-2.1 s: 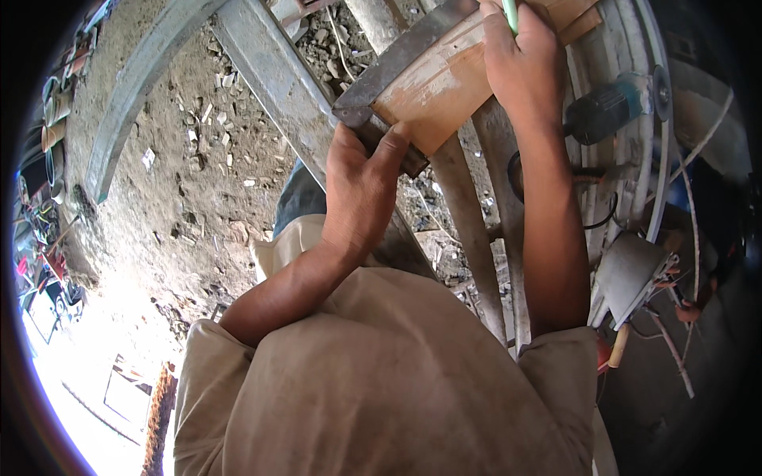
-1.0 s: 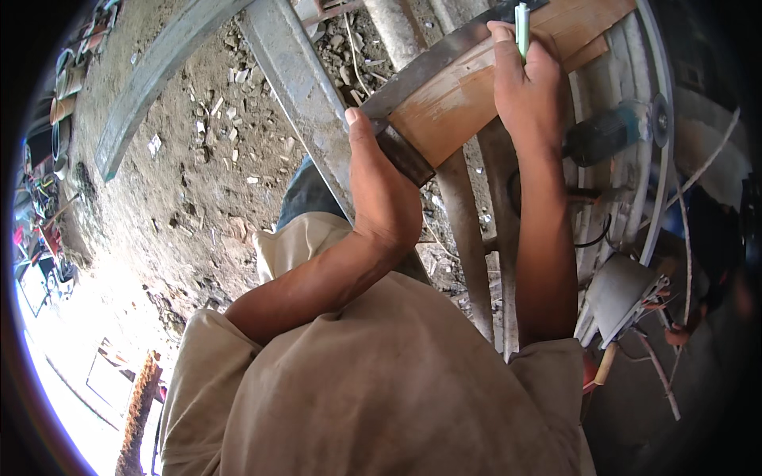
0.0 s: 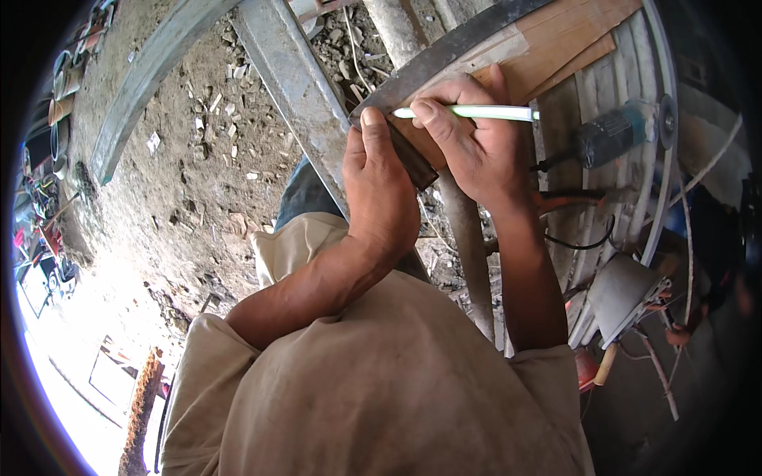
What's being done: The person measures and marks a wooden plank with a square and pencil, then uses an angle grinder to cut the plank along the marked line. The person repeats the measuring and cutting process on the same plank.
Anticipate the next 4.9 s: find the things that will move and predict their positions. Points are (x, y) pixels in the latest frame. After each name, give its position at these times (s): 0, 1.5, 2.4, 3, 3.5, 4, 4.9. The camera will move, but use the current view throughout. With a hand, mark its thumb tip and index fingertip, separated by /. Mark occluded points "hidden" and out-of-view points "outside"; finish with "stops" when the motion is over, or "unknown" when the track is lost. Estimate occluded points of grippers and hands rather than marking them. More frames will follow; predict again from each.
metal try square: (419, 71) (407, 76) (395, 92) (365, 74) (387, 82) stops
light green pen: (467, 112) (444, 133) (445, 120) stops
left hand: (364, 112)/(396, 110) (328, 130)/(367, 118) (369, 145)/(361, 123) (319, 147)/(327, 123) (332, 144)/(340, 109) (337, 141)/(343, 113) (340, 138)/(350, 122)
right hand: (416, 106)/(422, 108) (418, 133)/(426, 91) (418, 130)/(422, 81) (423, 118)/(412, 81) (419, 121)/(416, 80) stops

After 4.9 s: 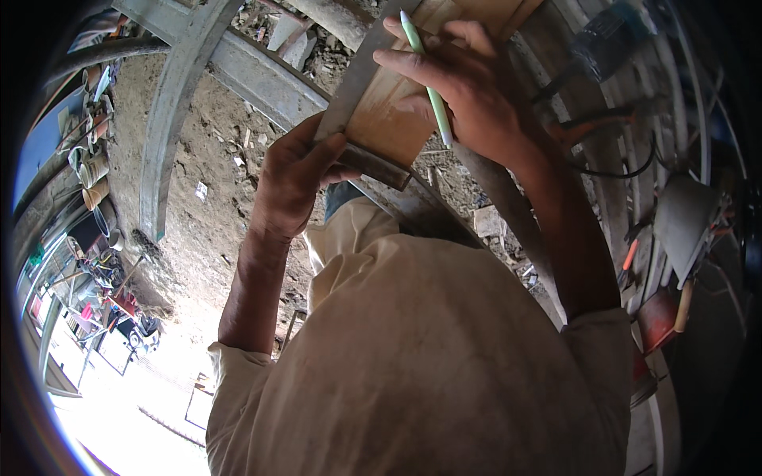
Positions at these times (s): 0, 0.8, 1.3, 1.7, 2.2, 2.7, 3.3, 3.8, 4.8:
metal try square: (360, 71) (361, 79) (361, 75) (359, 73) (359, 74) (359, 73) (363, 73) (366, 71) (378, 58)
light green pen: (427, 79) (435, 84) (430, 83) (428, 83) (429, 85) (429, 84) (436, 82) (439, 82) (443, 74)
left hand: (339, 135)/(348, 118) (340, 127)/(350, 110) (333, 122)/(349, 109) (328, 122)/(345, 110) (326, 121)/(346, 112) (327, 121)/(348, 110) (334, 117)/(351, 107) (338, 116)/(355, 105) (368, 75)/(365, 83)
right hand: (409, 95)/(379, 55) (418, 101)/(386, 65) (413, 100)/(381, 61) (407, 100)/(382, 59) (408, 101)/(381, 62) (411, 101)/(388, 64) (418, 100)/(391, 62) (419, 97)/(396, 62) (418, 91)/(410, 49)

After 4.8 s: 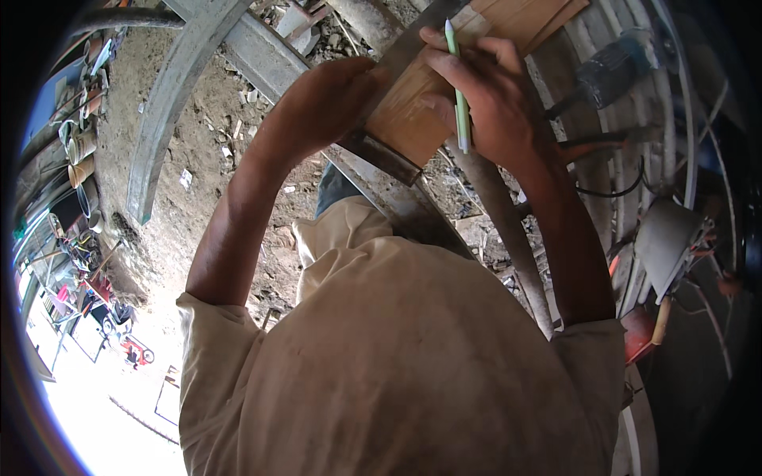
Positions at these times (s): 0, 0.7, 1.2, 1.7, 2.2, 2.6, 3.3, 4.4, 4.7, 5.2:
metal try square: (395, 62) (405, 46) (406, 49) (406, 48) (399, 58) (404, 54) (409, 53) (426, 29) stops
light green pen: (458, 86) (437, 168) (436, 180) (493, 178) (434, 124) (460, 87) (522, 24) outside outside outside
left hand: (386, 77)/(378, 85) (394, 62)/(385, 69) (396, 65)/(379, 81) (400, 60)/(376, 80) (403, 64)/(378, 82) (403, 62)/(383, 76) (397, 73)/(374, 86) (396, 73)/(440, 27) (394, 70)/(441, 21) (388, 70)/(443, 19)
right hand: (432, 99)/(431, 58) (404, 189)/(421, 141) (407, 186)/(412, 154) (445, 152)/(461, 108) (393, 126)/(401, 121) (409, 92)/(419, 88) (495, 9)/outside outside outside outside

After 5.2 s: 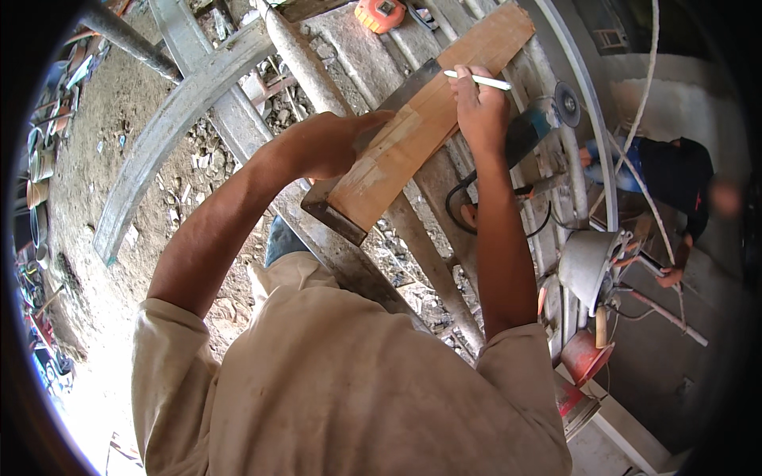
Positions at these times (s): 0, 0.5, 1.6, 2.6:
metal try square: (375, 123) (372, 124) (370, 123) (474, 167)
light green pen: (479, 80) (458, 93) (443, 97) (426, 251)
left hand: (343, 153)/(388, 112) (352, 154)/(387, 115) (351, 153)/(388, 110) (446, 182)/(447, 164)
right hand: (461, 70)/(458, 71) (437, 84)/(437, 85) (422, 97)/(416, 102) (350, 256)/(453, 206)

